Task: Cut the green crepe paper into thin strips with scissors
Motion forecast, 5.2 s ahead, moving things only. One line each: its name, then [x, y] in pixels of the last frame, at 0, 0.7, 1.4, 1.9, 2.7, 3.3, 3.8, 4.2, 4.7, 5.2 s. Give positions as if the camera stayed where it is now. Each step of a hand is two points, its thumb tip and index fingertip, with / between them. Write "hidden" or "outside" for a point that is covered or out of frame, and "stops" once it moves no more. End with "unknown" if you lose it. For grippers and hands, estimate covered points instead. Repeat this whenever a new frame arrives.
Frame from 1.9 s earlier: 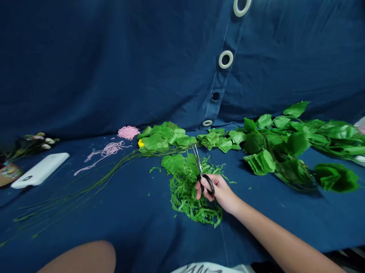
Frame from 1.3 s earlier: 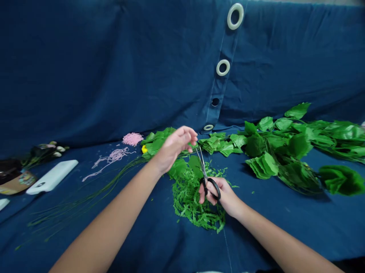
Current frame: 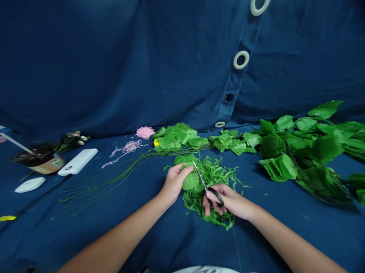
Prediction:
black-handled scissors: [206, 188] [205, 188] [206, 189] [210, 180] [206, 186] [205, 184] [204, 184] [203, 184] [205, 183] [202, 179]
green crepe paper leaf: [190, 178] [192, 186] [192, 185] [194, 170] [187, 167] [184, 167] [185, 167] [185, 168] [182, 166] [189, 168]
left hand: [193, 167]/[194, 171] [199, 176]/[196, 180] [199, 177]/[197, 181] [184, 162]/[191, 169] [197, 172]/[196, 180] [197, 170]/[195, 179] [197, 172]/[196, 182] [198, 172]/[196, 181] [194, 167]/[196, 170] [201, 174]/[204, 174]
right hand: [207, 194]/[206, 208] [206, 194]/[206, 207] [206, 195]/[207, 208] [208, 184]/[207, 195] [204, 196]/[208, 204] [203, 191]/[200, 202] [200, 191]/[201, 204] [200, 191]/[201, 203] [203, 195]/[201, 197] [207, 190]/[205, 192]

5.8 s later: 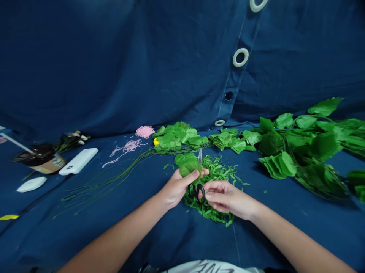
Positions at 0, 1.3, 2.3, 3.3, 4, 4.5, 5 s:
green crepe paper leaf: [190, 167] [179, 165] [184, 166] stops
left hand: [200, 172]/[206, 171] [192, 164]/[191, 170] [197, 170]/[197, 172] [198, 172]/[195, 176] [199, 172]/[198, 174] stops
right hand: [206, 195]/[202, 194] [203, 191]/[203, 196] [200, 192]/[204, 198] [202, 193]/[213, 196] [202, 195]/[213, 197] [201, 192]/[204, 199] [201, 191]/[202, 196]

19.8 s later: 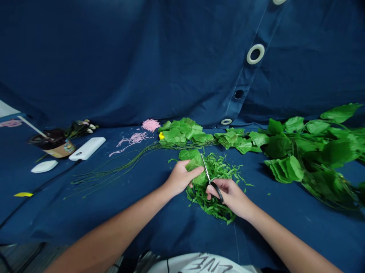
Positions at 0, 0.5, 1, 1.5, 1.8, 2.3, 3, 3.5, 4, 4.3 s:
green crepe paper leaf: [196, 168] [196, 168] [197, 170] [198, 173] [198, 174] [197, 175] [197, 177] [197, 178] stops

